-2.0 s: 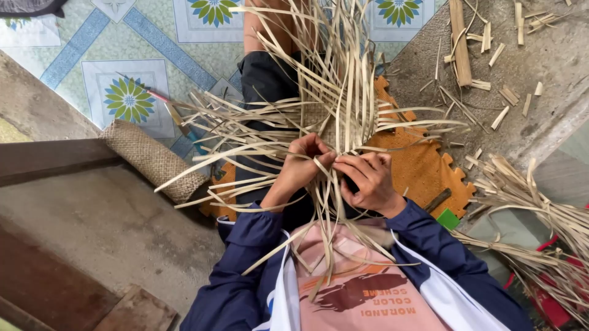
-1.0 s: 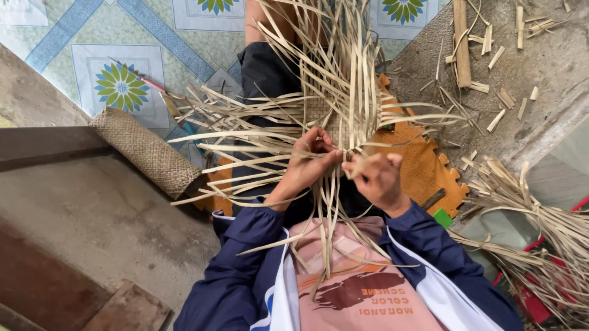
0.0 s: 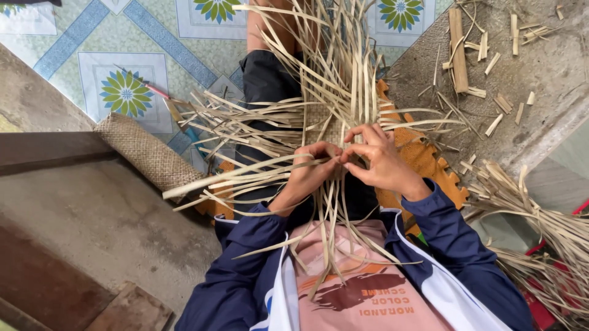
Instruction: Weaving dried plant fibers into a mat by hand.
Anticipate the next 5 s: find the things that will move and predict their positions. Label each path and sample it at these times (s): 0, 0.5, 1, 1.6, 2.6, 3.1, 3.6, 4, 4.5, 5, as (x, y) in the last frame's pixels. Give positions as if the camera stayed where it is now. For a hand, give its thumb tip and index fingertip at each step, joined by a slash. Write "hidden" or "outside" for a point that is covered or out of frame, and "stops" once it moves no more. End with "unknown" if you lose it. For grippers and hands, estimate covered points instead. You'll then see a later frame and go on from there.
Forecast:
left hand: (341, 162)/(340, 160) (342, 154)/(341, 156) (334, 148)/(333, 153) (335, 152)/(330, 155) (342, 156)/(335, 159) (294, 133)/(291, 135) (343, 154)/(334, 153) (305, 166)/(319, 144) (321, 154)/(328, 133) (332, 147)/(331, 151)
right hand: (344, 166)/(347, 160) (344, 139)/(352, 143) (340, 149)/(345, 154) (344, 164)/(339, 156) (339, 146)/(347, 148) (339, 153)/(343, 151) (336, 151)/(341, 148) (326, 159)/(339, 148) (327, 157)/(339, 147) (332, 155)/(341, 152)

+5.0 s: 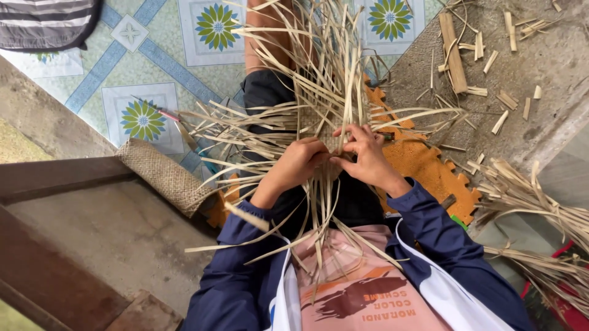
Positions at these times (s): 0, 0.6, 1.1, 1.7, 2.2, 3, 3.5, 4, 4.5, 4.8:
partly woven fiber mat with loose strands: (326, 131) (324, 133) (322, 130) (324, 130) (320, 121) (307, 113) (310, 104) (312, 106) (317, 105) (307, 108)
left hand: (326, 153)/(325, 157) (314, 169)/(306, 168) (334, 150)/(329, 153) (334, 156)/(335, 156) (324, 150)/(317, 149) (292, 144)/(291, 149) (296, 139)/(303, 128) (326, 145)/(332, 147) (319, 146)/(332, 148) (326, 139)/(335, 139)
right hand: (329, 162)/(338, 158) (328, 163)/(342, 140) (344, 169)/(369, 145) (333, 175)/(354, 151) (324, 192)/(339, 171) (346, 117)/(345, 130) (368, 111)/(351, 124) (346, 132)/(378, 115) (335, 149)/(336, 147) (334, 201)/(326, 197)

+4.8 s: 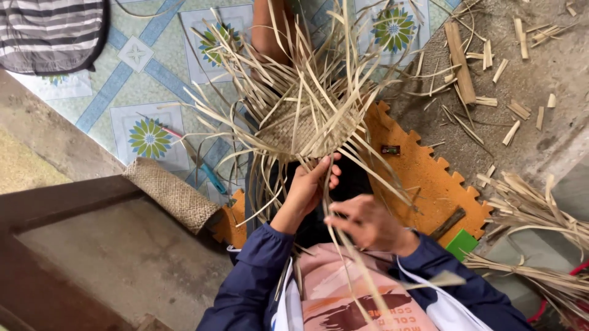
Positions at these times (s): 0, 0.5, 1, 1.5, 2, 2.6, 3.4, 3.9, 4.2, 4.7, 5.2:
partly woven fiber mat with loose strands: (307, 128) (307, 130) (302, 128) (297, 130) (300, 133) (296, 132) (299, 130) (303, 125) (303, 126) (299, 129) (303, 139)
left hand: (328, 157)/(337, 156) (327, 151)/(341, 159) (329, 154)/(322, 152) (342, 161)/(347, 156) (344, 173)/(344, 168) (345, 173)/(337, 169) (339, 184)/(334, 180) (333, 183)/(333, 190) (336, 182)/(338, 189) (338, 205)/(338, 198) (301, 158)/(303, 128)
right hand: (338, 222)/(330, 218) (356, 121)/(356, 154) (352, 160)/(346, 169) (339, 212)/(341, 222) (345, 153)/(345, 156) (345, 155)/(347, 154) (332, 163)/(336, 163) (320, 166)/(325, 164) (316, 170)/(322, 162) (310, 181)/(312, 180) (319, 187)/(335, 207)

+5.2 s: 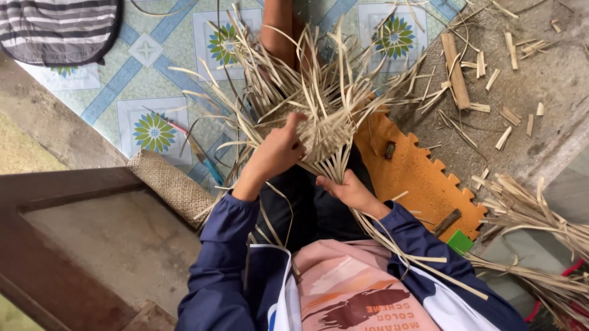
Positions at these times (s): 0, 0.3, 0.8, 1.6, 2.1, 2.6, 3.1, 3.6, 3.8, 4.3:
partly woven fiber mat with loose strands: (304, 131) (306, 132) (306, 129) (300, 130) (301, 129) (301, 131) (300, 134) (295, 127) (291, 128) (287, 129)
left hand: (301, 149)/(304, 119) (311, 160)/(304, 116) (302, 140)/(299, 104) (313, 134)/(311, 132) (325, 130)/(310, 126) (324, 109)/(315, 120) (341, 121)/(336, 134) (344, 130)/(335, 137) (340, 130)/(332, 131) (332, 117)/(331, 128)
right hand: (318, 178)/(332, 197) (316, 178)/(336, 200) (316, 178)/(335, 201) (313, 180)/(329, 199) (310, 179)/(329, 199) (310, 184)/(324, 202) (336, 216)/(336, 203) (352, 143)/(351, 135) (341, 144)/(340, 137) (339, 139)/(335, 139)

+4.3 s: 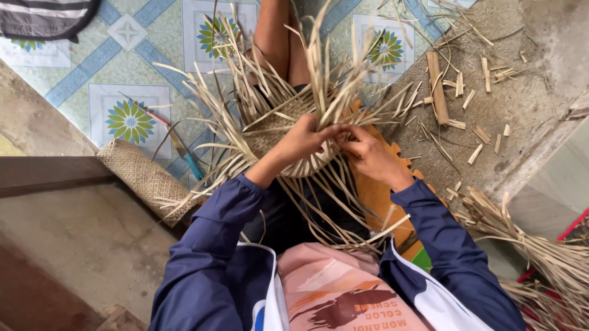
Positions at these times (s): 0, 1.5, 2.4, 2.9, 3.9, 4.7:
partly woven fiber mat with loose strands: (293, 136) (305, 144) stops
left hand: (339, 128)/(336, 139) (305, 173)/(305, 148) (295, 166)/(296, 140) (287, 165)/(292, 139) (309, 156)/(302, 111) (283, 155)/(284, 149)
right hand: (342, 149)/(338, 149) (323, 173)/(335, 155) (309, 164)/(322, 159) (317, 170)/(311, 139) (290, 158)/(310, 141) (309, 151)/(316, 111)

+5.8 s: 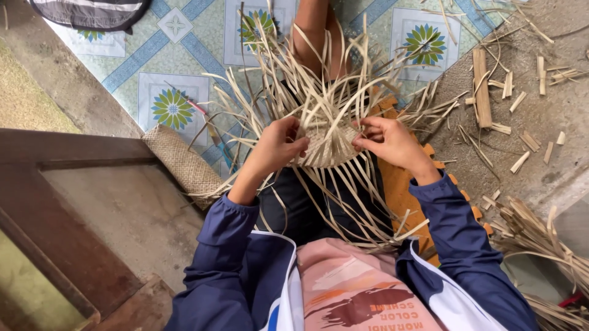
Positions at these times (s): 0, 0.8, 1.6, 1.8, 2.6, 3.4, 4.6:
partly woven fiber mat with loose strands: (324, 136) (320, 136) (316, 134) (318, 133) (315, 129) (320, 132) (342, 124)
left hand: (309, 141)/(303, 139) (315, 149)/(308, 123) (334, 159)/(322, 132) (323, 144)/(319, 114) (327, 151)/(331, 158) (306, 149)/(301, 152) (347, 156)/(345, 152)
right hand: (359, 144)/(358, 122) (340, 152)/(340, 141) (331, 155)/(342, 155) (333, 150)/(338, 127) (343, 144)/(342, 138) (366, 137)/(369, 106) (391, 103)/(388, 84)

